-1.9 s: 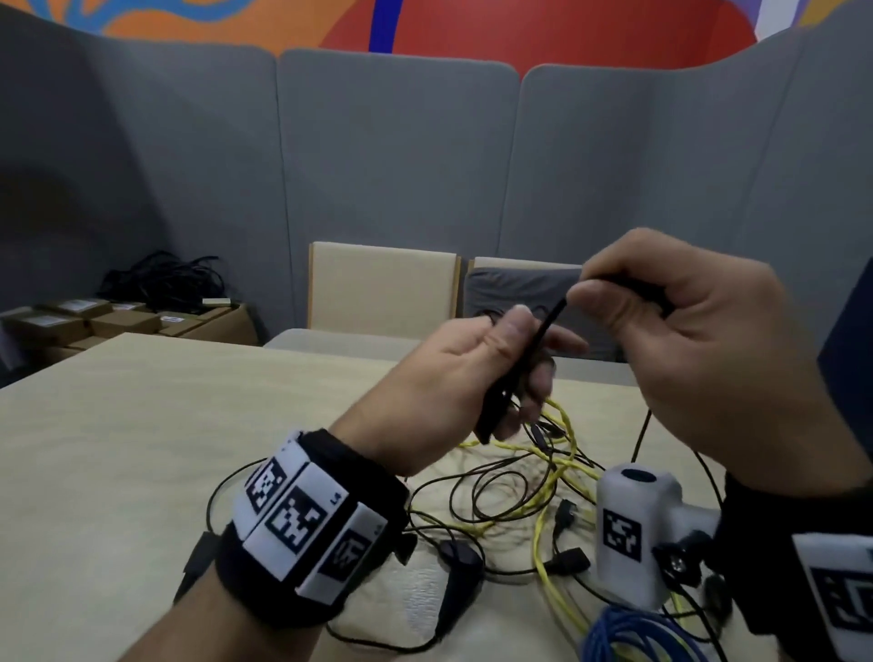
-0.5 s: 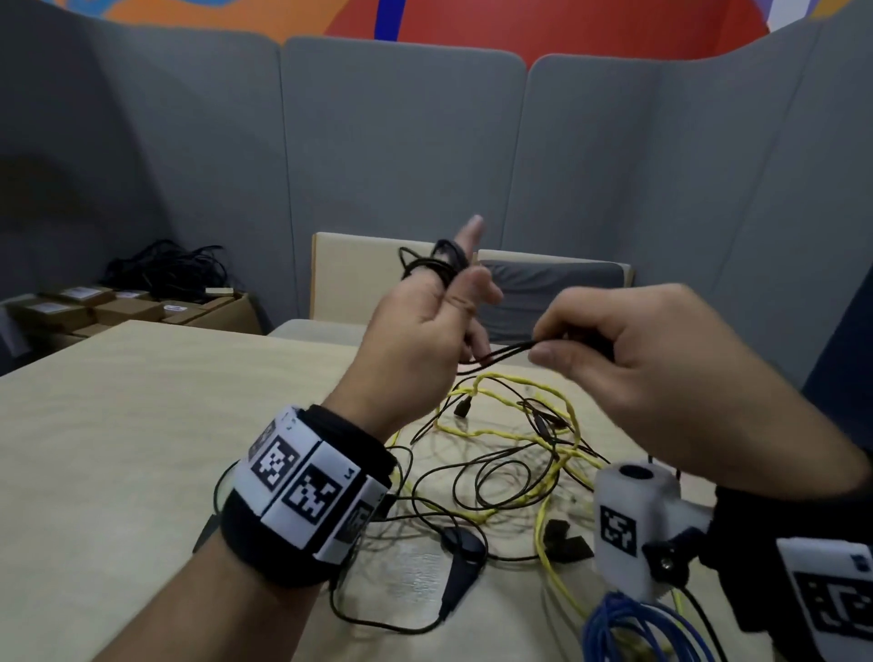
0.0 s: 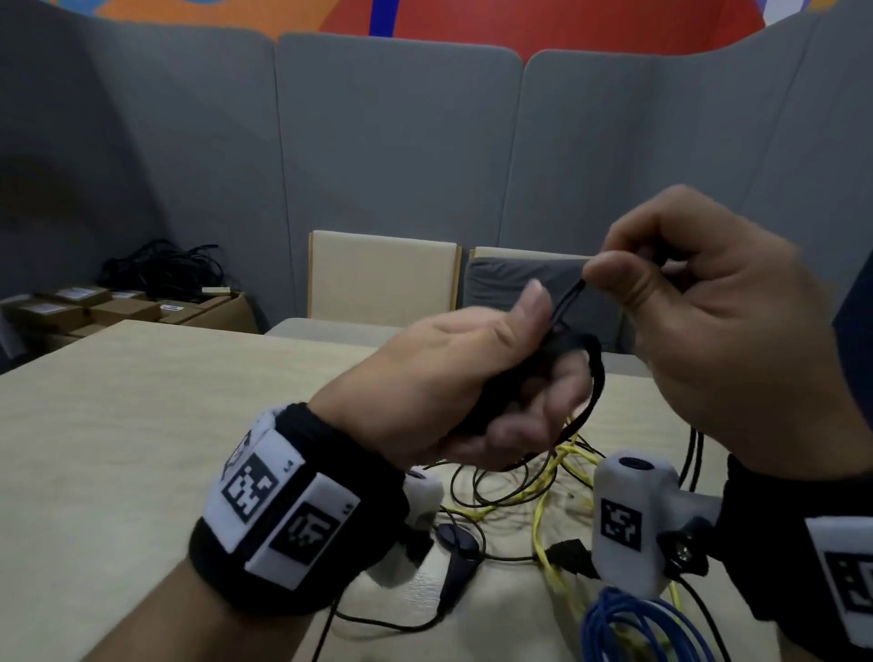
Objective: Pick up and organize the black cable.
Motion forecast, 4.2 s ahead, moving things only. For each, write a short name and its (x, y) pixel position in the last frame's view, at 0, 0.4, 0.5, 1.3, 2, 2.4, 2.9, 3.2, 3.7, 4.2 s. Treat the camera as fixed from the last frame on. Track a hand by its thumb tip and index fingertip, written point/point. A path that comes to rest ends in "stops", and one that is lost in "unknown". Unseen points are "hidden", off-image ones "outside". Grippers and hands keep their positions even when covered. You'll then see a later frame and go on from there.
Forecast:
black cable with inline switch: (546, 371) (458, 265) (433, 263) (526, 394) (524, 345) (504, 338) (523, 336) (518, 335) (489, 326) (463, 316)
left hand: (540, 284)/(567, 402) (379, 172)/(447, 189) (345, 174)/(414, 181) (496, 274)/(521, 407) (508, 281)/(531, 273) (480, 265)/(499, 278) (494, 270)/(515, 282) (487, 273)/(508, 279) (450, 257)/(474, 262) (426, 253)/(450, 261)
right hand: (581, 245)/(599, 273) (515, 318)/(512, 334) (493, 344)/(488, 354) (532, 318)/(519, 300) (538, 275)/(517, 262) (546, 326)/(550, 344) (585, 267)/(572, 291) (569, 283)/(557, 301) (526, 294)/(537, 280) (480, 323)/(502, 321)

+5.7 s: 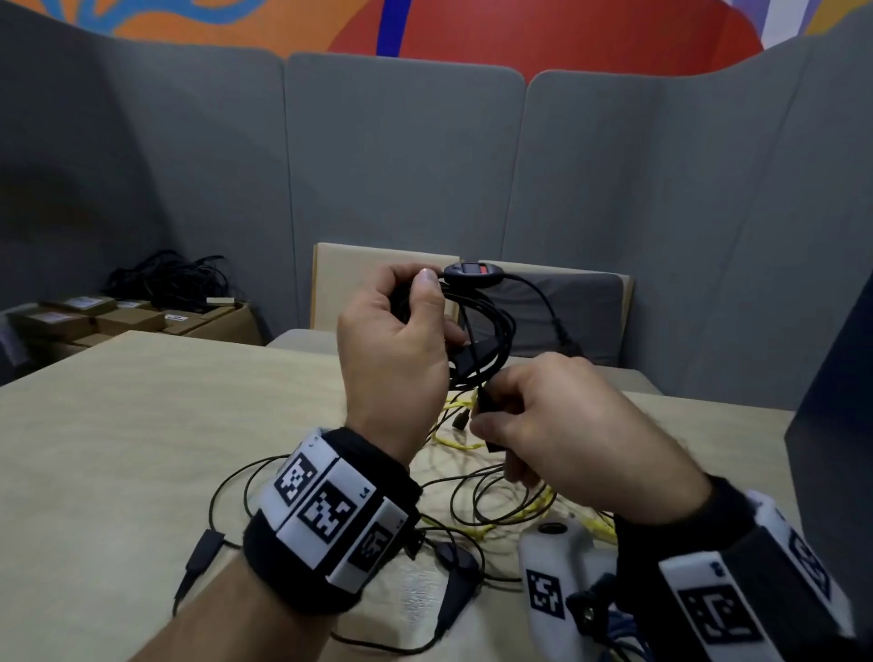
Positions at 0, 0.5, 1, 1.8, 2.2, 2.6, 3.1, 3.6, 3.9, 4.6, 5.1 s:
black cable with inline switch: (477, 332) (475, 316) (499, 317) (506, 344) (502, 341) (491, 343) (501, 340) (516, 356) (504, 340) (520, 350) (500, 367)
left hand: (422, 268)/(443, 278) (427, 262)/(445, 275) (451, 269)/(471, 272) (481, 301)/(495, 303) (472, 293)/(488, 298) (450, 282)/(469, 292) (455, 284)/(473, 294) (478, 295)/(493, 301) (464, 289)/(483, 293) (496, 302)/(509, 308) (485, 319)/(505, 321)
right hand: (472, 415)/(481, 434) (481, 356)/(474, 330) (494, 340)/(533, 291) (537, 308)/(560, 328) (486, 346)/(504, 333) (481, 370)/(502, 330) (562, 304)/(560, 323) (541, 315)/(516, 308) (537, 316)/(545, 307) (583, 273)/(593, 291) (492, 363)/(504, 359)

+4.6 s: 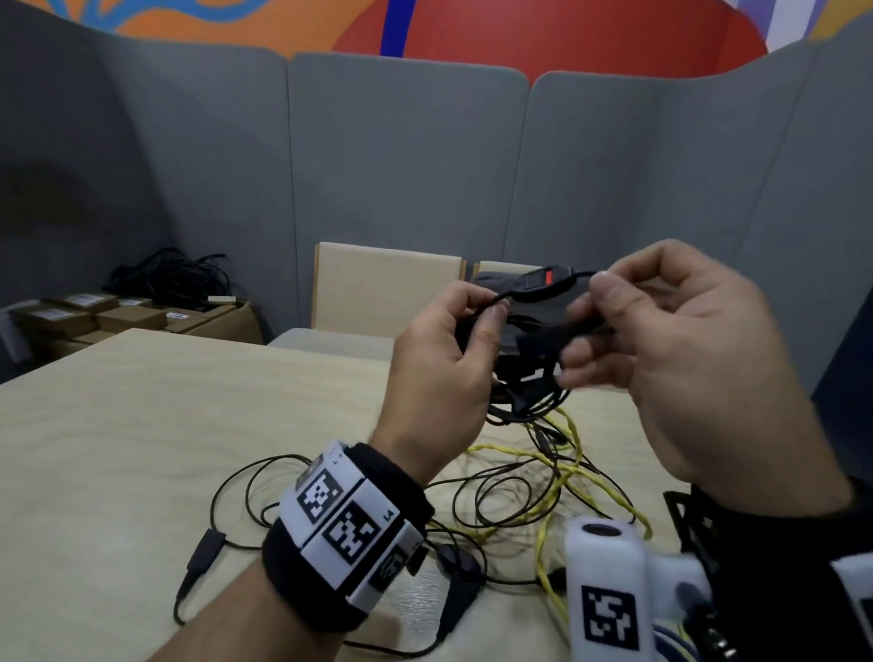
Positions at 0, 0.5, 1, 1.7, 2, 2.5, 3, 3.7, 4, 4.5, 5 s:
black cable with inline switch: (525, 352) (505, 369) (527, 373) (531, 375) (521, 373) (526, 364) (527, 371) (532, 392) (521, 396) (515, 394) (521, 380)
left hand: (501, 303)/(514, 310) (490, 321)/(511, 323) (501, 315)/(528, 321) (505, 324)/(533, 311) (498, 316)/(518, 302) (498, 313)/(525, 300) (501, 312)/(521, 310) (509, 343)/(536, 338) (490, 364)/(523, 354) (489, 356)/(523, 341) (496, 355)/(539, 340)
right hand: (591, 275)/(600, 294) (497, 365)/(509, 361) (597, 300)/(536, 324) (559, 310)/(566, 323) (537, 349)/(542, 353) (612, 336)/(591, 327) (579, 381)/(556, 335) (606, 329)/(631, 330) (567, 320)/(580, 308) (502, 373)/(518, 362) (497, 368)/(532, 346)

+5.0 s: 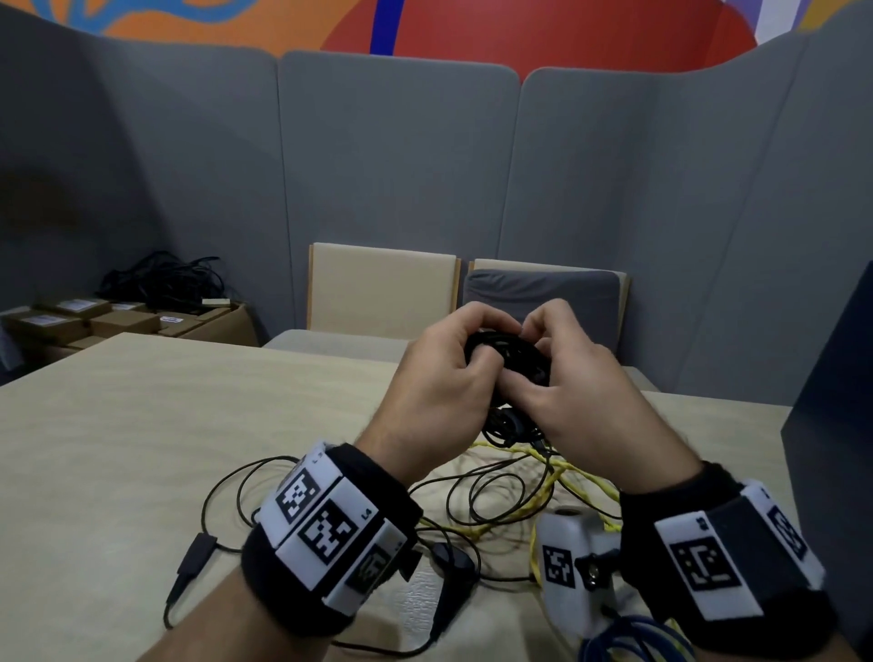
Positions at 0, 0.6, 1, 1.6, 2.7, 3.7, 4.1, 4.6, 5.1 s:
black cable with inline switch: (510, 375) (525, 368) (505, 345) (511, 346) (517, 380) (761, 595) outside outside outside
left hand: (485, 351)/(527, 335) (481, 341)/(512, 318) (460, 321)/(493, 298) (461, 331)/(492, 305) (484, 354)/(509, 328) (668, 482)/(667, 462) outside/(797, 616) outside/(804, 641) (595, 661)/(563, 563)
right hand: (486, 364)/(521, 342) (564, 301)/(535, 323) (525, 368)/(493, 350) (552, 361)/(523, 331) (530, 366)/(529, 348) (732, 491)/(748, 479) outside outside outside

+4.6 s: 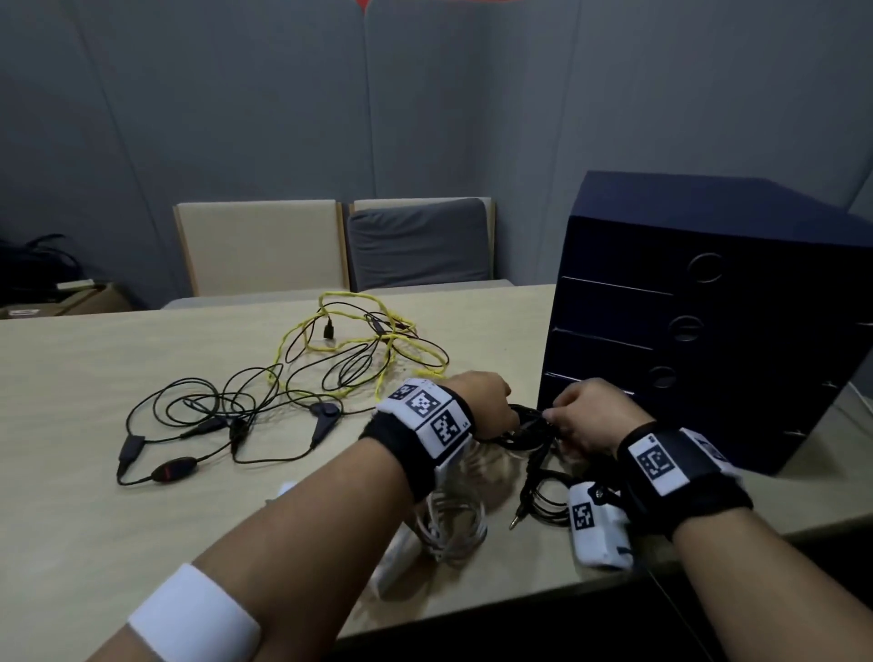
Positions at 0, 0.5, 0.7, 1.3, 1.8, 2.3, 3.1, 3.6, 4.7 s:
black cable with inline switch: (221, 424) (221, 424) (221, 424) (199, 426) (130, 396) (185, 392) (195, 296) (132, 69) (542, 584)
left hand: (519, 412)/(506, 390) (363, 398)/(362, 372) (280, 407)/(281, 382) (184, 485)/(185, 467) (132, 293)/(154, 281) (136, 290)/(165, 267) (141, 198)/(156, 205) outside (444, 548)/(443, 530)
right hand: (545, 414)/(550, 416) (498, 358)/(506, 366) (450, 348)/(461, 356) (246, 420)/(262, 425) (196, 394)/(228, 306) (246, 193)/(226, 235) (208, 268)/(235, 238) outside (572, 554)/(531, 561)

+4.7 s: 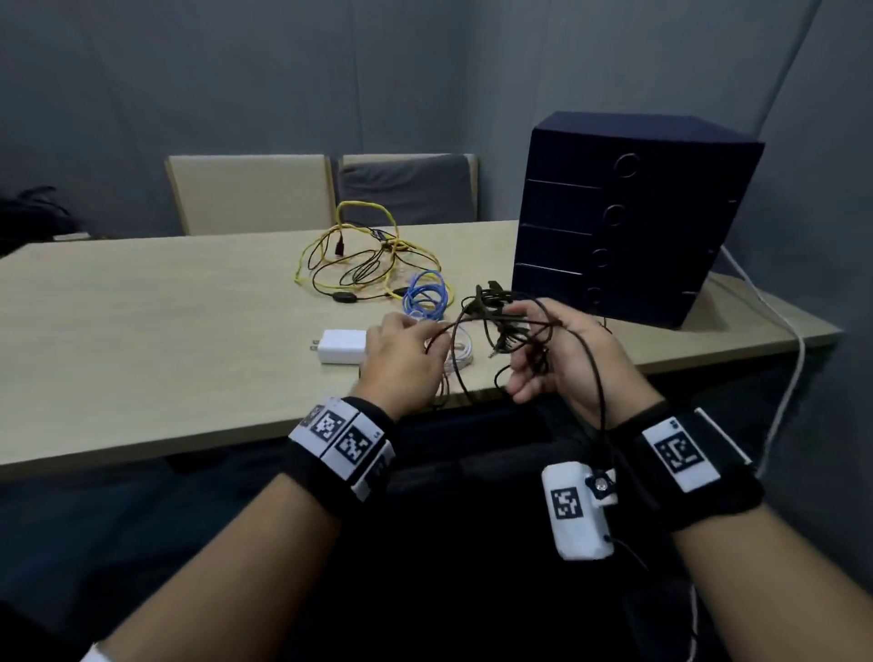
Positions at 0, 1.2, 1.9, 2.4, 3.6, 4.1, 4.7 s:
black cable with inline switch: (507, 341) (454, 278) (544, 230) outside (566, 369) (562, 354) (526, 356)
left hand: (447, 333)/(445, 334) (411, 204)/(428, 211) (435, 172)/(445, 178) (788, 305)/(813, 297) (507, 328)/(523, 345) (461, 290)/(482, 308) (501, 338)/(523, 367)
right hand: (524, 310)/(500, 312) (428, 339)/(423, 335) (570, 208)/(537, 245) (858, 211)/(794, 237) (603, 456)/(603, 450) (612, 452)/(583, 402) (529, 374)/(520, 358)

